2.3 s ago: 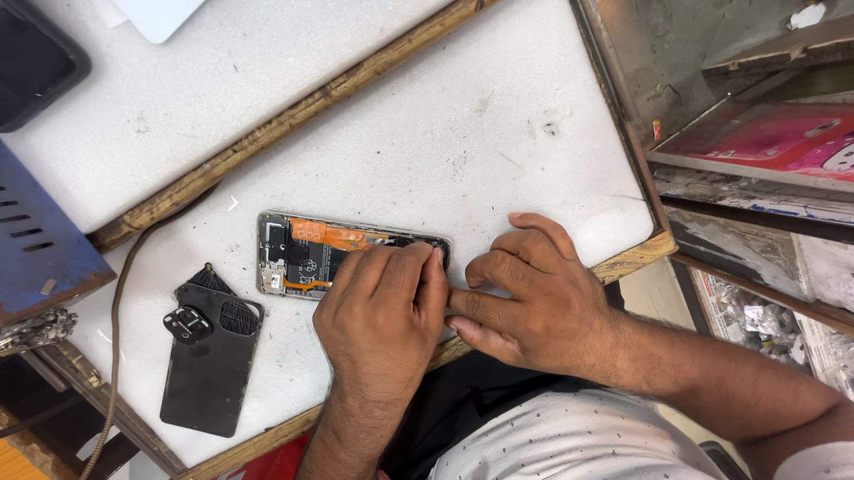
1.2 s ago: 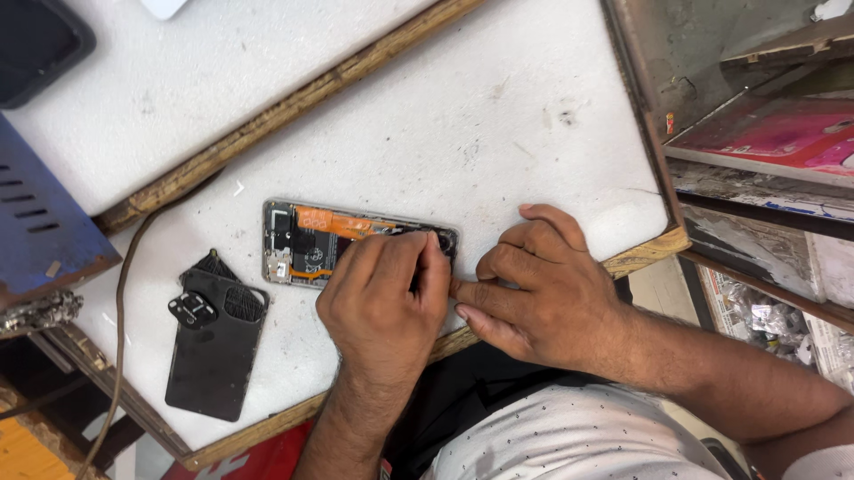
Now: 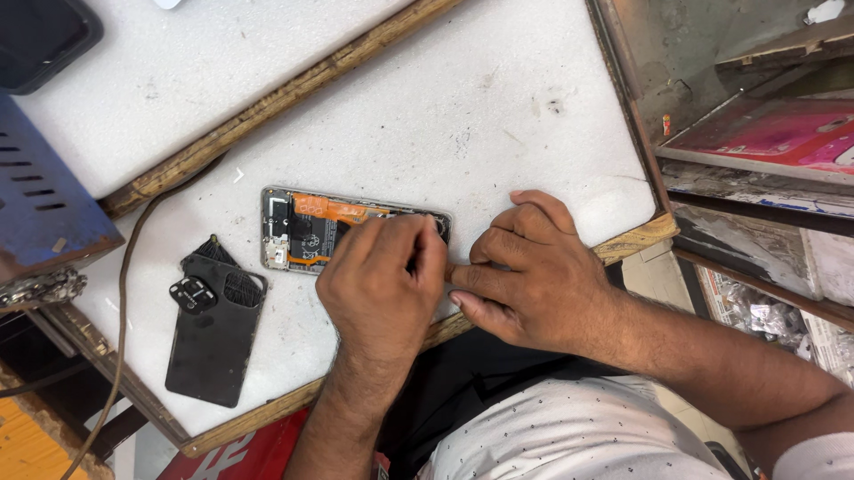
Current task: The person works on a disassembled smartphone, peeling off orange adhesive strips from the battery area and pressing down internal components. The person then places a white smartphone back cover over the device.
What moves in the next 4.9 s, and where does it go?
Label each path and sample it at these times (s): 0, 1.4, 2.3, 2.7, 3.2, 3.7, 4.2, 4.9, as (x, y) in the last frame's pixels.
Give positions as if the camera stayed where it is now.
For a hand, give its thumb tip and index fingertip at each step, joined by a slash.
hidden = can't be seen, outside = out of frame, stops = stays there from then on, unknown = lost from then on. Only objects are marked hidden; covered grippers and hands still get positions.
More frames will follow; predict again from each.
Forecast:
left hand: (429, 221)/(418, 226) (353, 237)/(342, 233) (354, 237)/(345, 234) (353, 238)/(344, 235) (355, 239)/(344, 235) (353, 234)/(342, 230) (352, 232)/(340, 226) (284, 274)/(274, 266)
right hand: (454, 306)/(461, 282) (438, 213)/(442, 202) (416, 210)/(430, 205) (433, 212)/(444, 202) (426, 212)/(434, 203) (434, 208)/(459, 187) (426, 207)/(444, 178) (412, 209)/(419, 188)

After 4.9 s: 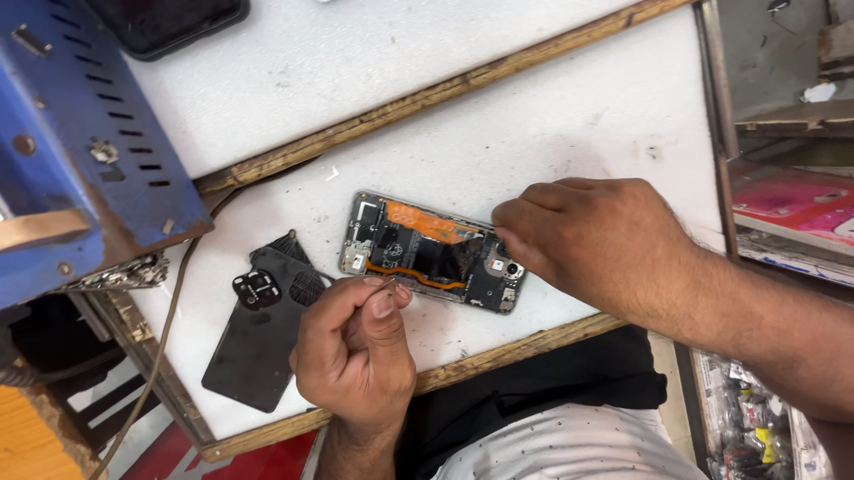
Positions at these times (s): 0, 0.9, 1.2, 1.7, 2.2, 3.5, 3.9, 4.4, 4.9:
opened smartphone with orange flex cables: (435, 252) (501, 249) (501, 246) (443, 271) (448, 265) stops
left hand: (384, 292)/(370, 281) (427, 326)/(427, 308) (420, 314)/(419, 299) (349, 326)/(337, 306) (389, 316)/(385, 304) (493, 260)/(446, 237) (479, 236)/(445, 236) (467, 228)/(434, 219) (468, 236)/(440, 230)
right hand: (502, 243)/(510, 223) (573, 339)/(596, 247) (563, 284)/(565, 221) (528, 299)/(490, 226) (452, 303)/(433, 233) (496, 225)/(486, 190) (487, 221)/(486, 206) (497, 238)/(480, 190) (486, 200)/(481, 201)

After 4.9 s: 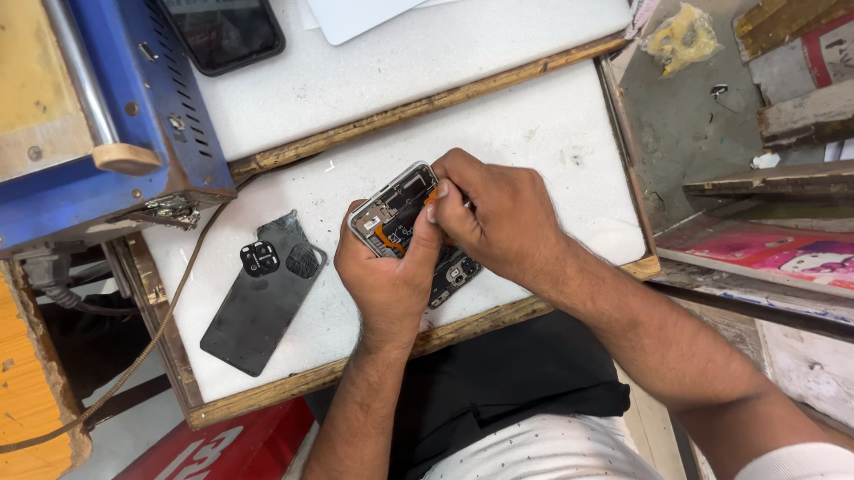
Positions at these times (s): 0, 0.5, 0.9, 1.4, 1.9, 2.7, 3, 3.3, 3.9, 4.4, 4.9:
opened smartphone with orange flex cables: (415, 235) (414, 232) (461, 232) (451, 242) (454, 244) (459, 243) stops
small thin metal blade: hidden hidden (309, 263) (403, 258) (407, 265) hidden hidden hidden hidden hidden hidden
left hand: (430, 211)/(410, 210) (423, 210)/(405, 202) (315, 287)/(310, 266) (397, 289)/(390, 270) (395, 286)/(389, 270) (416, 239)/(411, 222) (446, 220)/(442, 207) (443, 223)/(436, 212) (432, 218)/(425, 210) (435, 219)/(429, 209) (406, 222)/(398, 216)
right hand: (442, 182)/(442, 190) (431, 173)/(432, 184) (426, 211)/(414, 187) (380, 230)/(381, 203) (377, 239)/(385, 210) (445, 314)/(447, 246) (447, 314)/(454, 250) (449, 308)/(454, 250) stops

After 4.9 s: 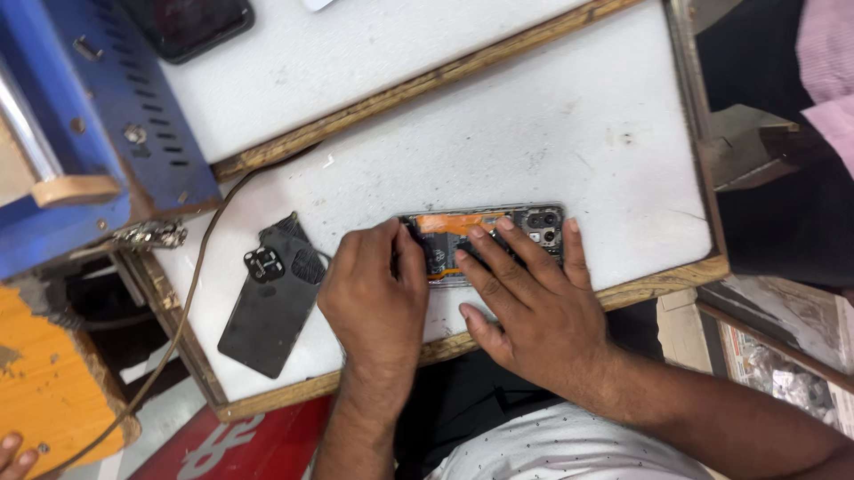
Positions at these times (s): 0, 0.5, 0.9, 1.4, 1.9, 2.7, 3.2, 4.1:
opened smartphone with orange flex cables: (480, 245) (480, 245) (480, 245) (471, 236) (464, 266) (432, 307) (449, 291) (442, 303)
left hand: (410, 228)/(400, 222) (437, 232)/(428, 228) (342, 259)/(333, 238) (393, 280)/(364, 244) (416, 287)/(387, 268) (454, 310)/(396, 248) (477, 303)/(411, 257) (463, 307)/(417, 280)
right hand: (465, 311)/(464, 257) (465, 313)/(462, 259) (469, 318)/(461, 263) (435, 272)/(415, 201) (449, 265)/(429, 245) (485, 303)/(453, 253) (496, 262)/(474, 246) (490, 291)/(457, 228)

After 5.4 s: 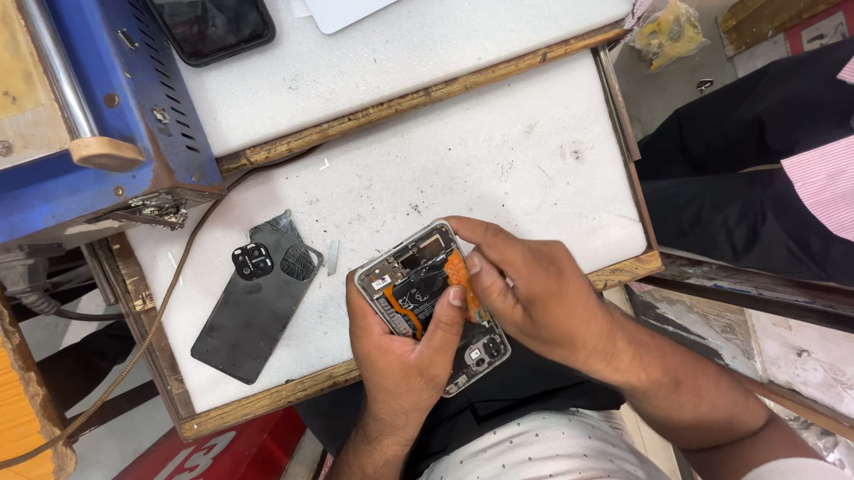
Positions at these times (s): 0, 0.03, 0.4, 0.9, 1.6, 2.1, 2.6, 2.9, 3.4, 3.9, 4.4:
left hand: (453, 292)/(414, 269) (452, 292)/(413, 268) (443, 288)/(409, 260) (443, 290)/(407, 267) (444, 287)/(409, 265) (443, 284)/(408, 259) (450, 281)/(415, 259) (450, 281)/(415, 257) (447, 277)/(411, 252) stops
right hand: (471, 262)/(449, 219) (473, 260)/(450, 220) (476, 285)/(448, 247) (484, 304)/(452, 244) (475, 307)/(453, 239) (478, 297)/(456, 240) (480, 290)/(461, 241) (485, 303)/(462, 240) (477, 286)/(457, 238) (463, 280)/(453, 235) (477, 286)/(463, 244)

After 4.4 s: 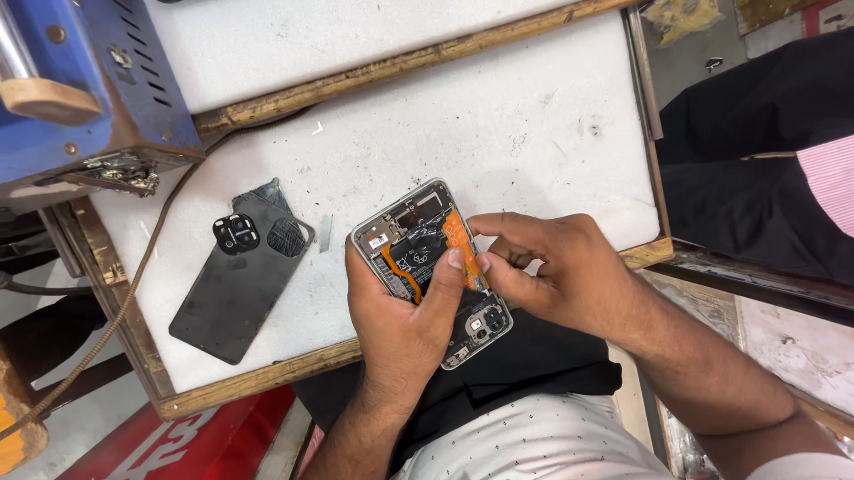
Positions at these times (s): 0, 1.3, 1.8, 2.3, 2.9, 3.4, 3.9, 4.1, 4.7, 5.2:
opened smartphone with orange flex cables: (432, 273) (438, 280) (438, 280) (441, 276) (450, 154) (445, 206) (457, 212) (464, 216) (471, 213) (477, 213)
left hand: (454, 254)/(413, 226) (464, 271)/(424, 254) (468, 272)/(428, 256) (407, 259)/(399, 239) (409, 244)/(389, 214) (417, 244)/(426, 226) (423, 252)/(432, 233) (433, 257)/(436, 238) (435, 255)/(440, 237) (441, 252)/(440, 227)
right hand: (484, 265)/(470, 219) (484, 256)/(473, 241) (483, 252)/(475, 246) (480, 267)/(460, 240) (508, 134)/(467, 106) (515, 162)/(481, 97) (518, 147)/(486, 127) (518, 152)/(499, 150) (520, 151)/(507, 152) (523, 154)/(489, 148)

